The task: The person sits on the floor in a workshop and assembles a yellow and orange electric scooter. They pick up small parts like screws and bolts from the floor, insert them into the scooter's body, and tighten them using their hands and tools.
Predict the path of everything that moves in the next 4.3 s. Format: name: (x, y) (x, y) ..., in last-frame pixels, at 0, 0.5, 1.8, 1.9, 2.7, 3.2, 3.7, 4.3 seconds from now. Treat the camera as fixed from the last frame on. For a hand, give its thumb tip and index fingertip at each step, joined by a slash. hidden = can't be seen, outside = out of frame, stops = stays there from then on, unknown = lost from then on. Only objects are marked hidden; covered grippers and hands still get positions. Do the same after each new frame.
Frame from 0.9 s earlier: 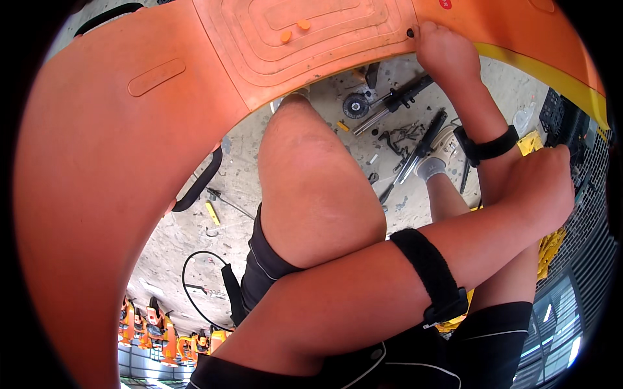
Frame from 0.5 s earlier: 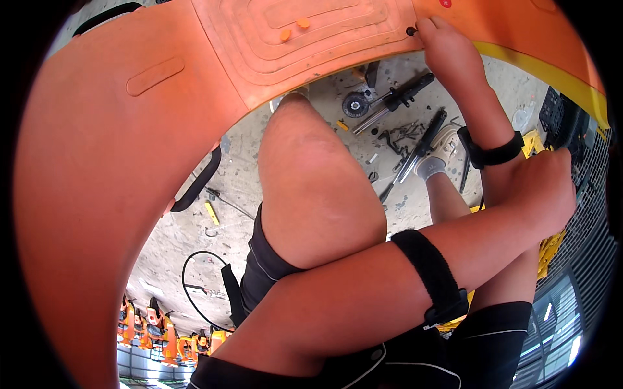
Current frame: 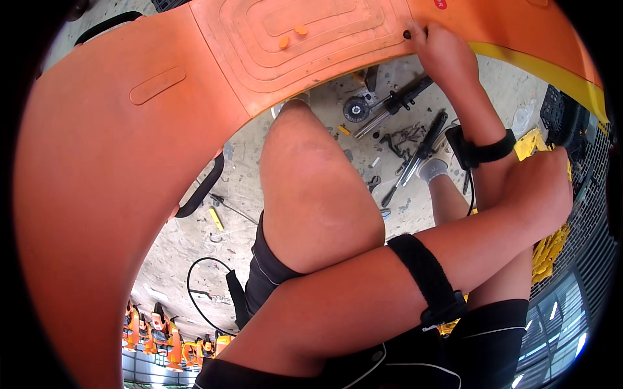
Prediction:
right hand: (414, 28)/(428, 37) (419, 35)/(427, 36) (419, 36)/(427, 40) (410, 29)/(427, 41) (417, 39)/(426, 45) (416, 40)/(425, 46) (421, 39)/(428, 42) (411, 35)/(421, 40)

